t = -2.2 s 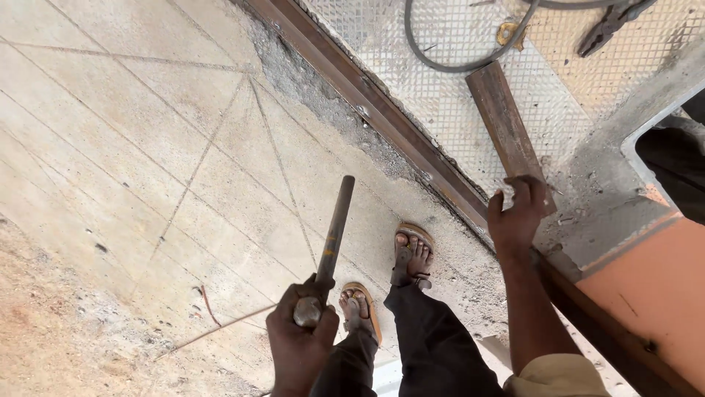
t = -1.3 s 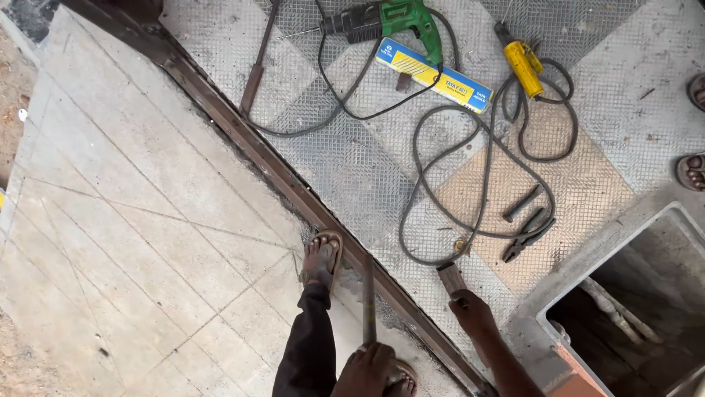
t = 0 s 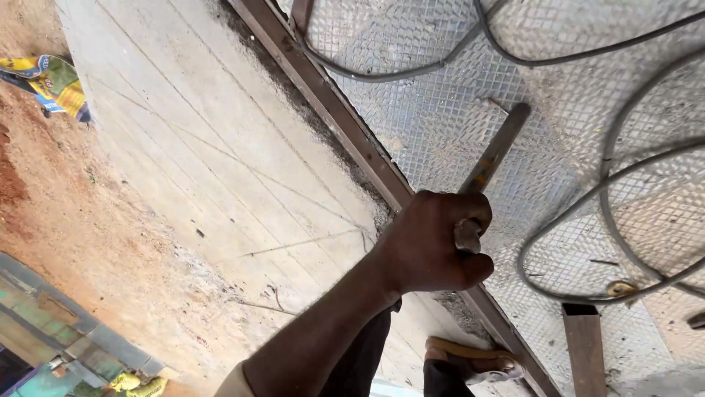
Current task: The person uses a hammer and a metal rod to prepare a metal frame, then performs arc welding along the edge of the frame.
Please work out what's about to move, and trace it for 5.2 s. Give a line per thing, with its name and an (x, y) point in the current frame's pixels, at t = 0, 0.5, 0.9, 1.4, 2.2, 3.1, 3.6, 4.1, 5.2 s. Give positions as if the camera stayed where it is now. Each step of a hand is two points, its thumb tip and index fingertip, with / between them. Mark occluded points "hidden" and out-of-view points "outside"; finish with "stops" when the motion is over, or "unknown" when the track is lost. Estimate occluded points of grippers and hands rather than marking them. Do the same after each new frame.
hammer with metal pipe handle: (488, 176) (417, 235) (182, 198) (213, 144) (172, 103) (160, 89) (164, 89) (164, 86) (160, 78)
left hand: (480, 265)/(474, 240) (425, 344)/(419, 300) (180, 252)/(197, 224) (228, 179)/(233, 176) (157, 114)/(174, 140) (150, 104)/(164, 129) (154, 98)/(171, 126) (154, 95)/(171, 122) (155, 89)/(170, 115)

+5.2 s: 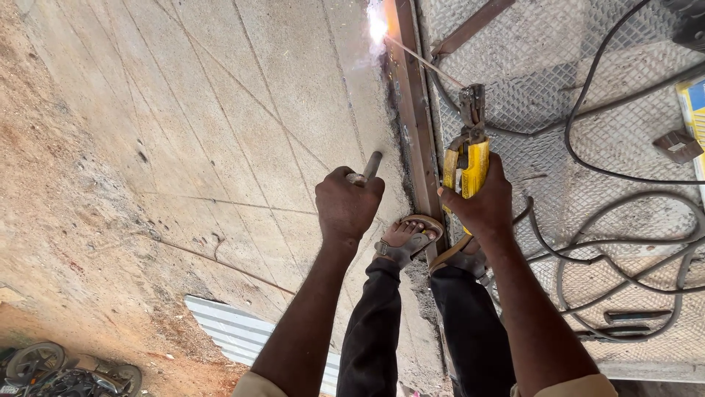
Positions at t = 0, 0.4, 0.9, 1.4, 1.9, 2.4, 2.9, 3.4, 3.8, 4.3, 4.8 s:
hammer with metal pipe handle: (369, 170) (368, 171) (368, 172) (320, 208) (325, 307) (355, 305) (357, 300) (362, 290) stops
yellow welding electrode holder: (473, 157) (472, 156) (473, 152) (424, 222) (406, 209) (407, 203) (410, 199) (435, 190) (401, 199) (411, 197) (413, 188)
left hand: (370, 182)/(361, 193) (370, 182)/(360, 191) (373, 181)/(359, 187) (337, 228)/(327, 210) (329, 347)/(328, 324) (358, 346)/(357, 322) (363, 343)/(362, 317) (367, 333)/(365, 307) stops
right hand: (442, 190)/(470, 158) (442, 188)/(472, 157) (444, 187)/(474, 154) (422, 258)/(440, 204) (413, 242)/(420, 196) (424, 228)/(418, 195) (417, 229)/(425, 190) (408, 217)/(433, 185) (416, 228)/(411, 191) (418, 227)/(426, 185) (425, 218)/(428, 177)

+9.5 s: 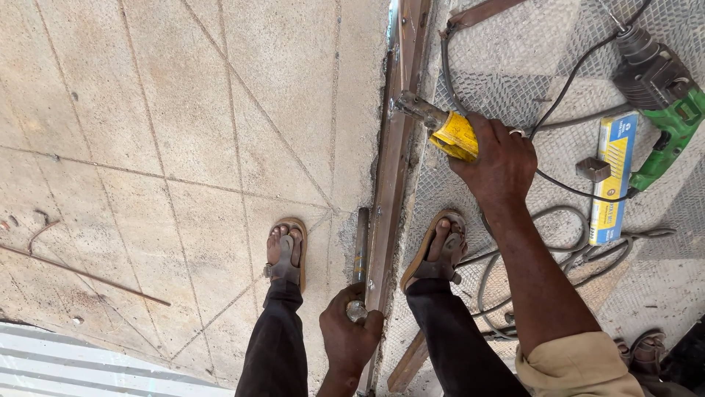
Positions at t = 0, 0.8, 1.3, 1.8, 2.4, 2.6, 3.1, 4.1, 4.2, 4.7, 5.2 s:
hammer with metal pipe handle: (359, 265) (383, 255) (390, 255) (385, 255) (387, 255) (386, 255) (387, 256) (385, 259) (385, 258) stops
yellow welding electrode holder: (451, 131) (557, 240) (538, 216) (538, 214) (543, 212) (543, 212) (542, 210) (544, 209) stops
left hand: (371, 312)/(362, 286) (384, 303)/(379, 291) (393, 308)/(387, 303) (388, 310)/(382, 309) (389, 310)/(384, 307) (388, 310)/(382, 307) (390, 310)/(384, 307) (387, 313)/(381, 310) (387, 313)/(382, 310) (387, 313)/(382, 301) (391, 308)/(384, 298)
right hand: (454, 161)/(473, 118) (536, 272)/(562, 225) (522, 252)/(546, 203) (527, 248)/(542, 204) (534, 247)/(544, 208) (533, 246)/(544, 207) (534, 243)/(546, 206) (535, 242)/(548, 209) stops

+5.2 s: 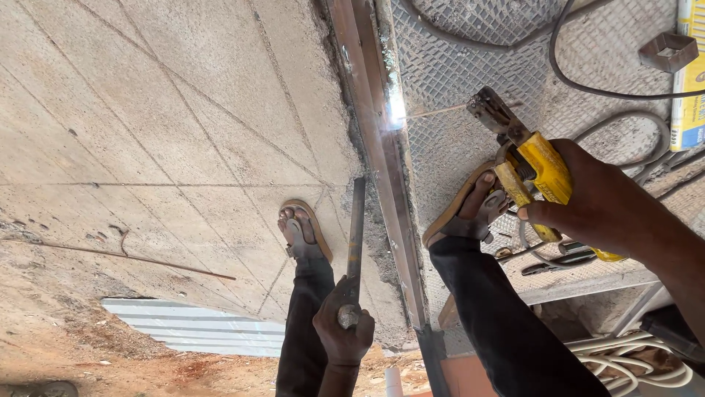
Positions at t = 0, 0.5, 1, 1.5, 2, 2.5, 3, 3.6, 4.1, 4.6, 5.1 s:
hammer with metal pipe handle: (355, 251) (355, 252) (354, 251) (352, 251) (354, 249) (354, 250) (353, 249) (357, 310) (318, 299) (312, 296) (346, 313)
yellow welding electrode holder: (534, 162) (535, 159) (538, 156) (536, 153) (538, 152) (540, 154) (536, 160) (469, 305) (364, 311) (355, 302) (395, 333)
left hand: (359, 310)/(353, 299) (362, 309)/(355, 304) (361, 308)/(354, 303) (358, 309)/(350, 304) (359, 308)/(351, 301) (359, 306)/(353, 300) (358, 303)/(352, 294) (411, 386)/(399, 344) (370, 352)/(365, 340) (361, 341)/(359, 330) (388, 377)/(380, 364)
right hand: (517, 217)/(548, 164) (518, 215)/(551, 154) (521, 210)/(553, 149) (526, 206)/(556, 144) (529, 207)/(560, 141) (527, 208)/(558, 146) (518, 210)/(549, 158) (464, 337)/(473, 295) (374, 195)/(412, 166) (367, 173)/(396, 155) (373, 372)/(390, 308)

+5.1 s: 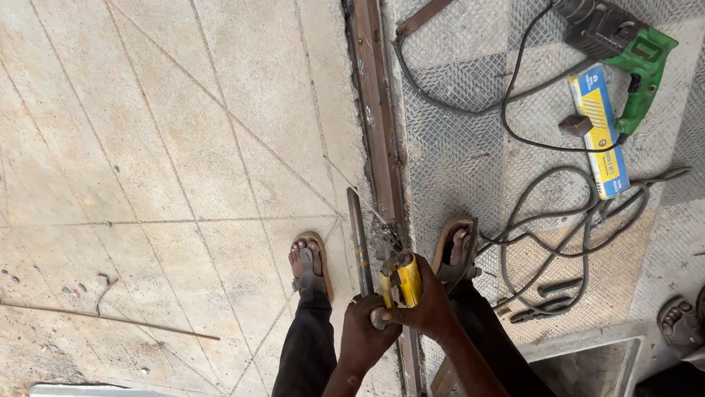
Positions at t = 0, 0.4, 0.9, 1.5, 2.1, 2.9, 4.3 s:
hammer with metal pipe handle: (362, 259) (365, 259) (370, 231) (370, 225) stops
yellow welding electrode holder: (403, 276) (448, 284) (421, 259) (413, 253) stops
left hand: (397, 319)/(390, 310) (374, 295)/(369, 284) (371, 239)/(358, 251) (373, 243)/(358, 248) (368, 240)/(356, 249) stops
right hand: (384, 312)/(399, 258) (424, 297)/(448, 277) (402, 273)/(429, 253) (404, 277)/(427, 246) (407, 272)/(431, 242) stops

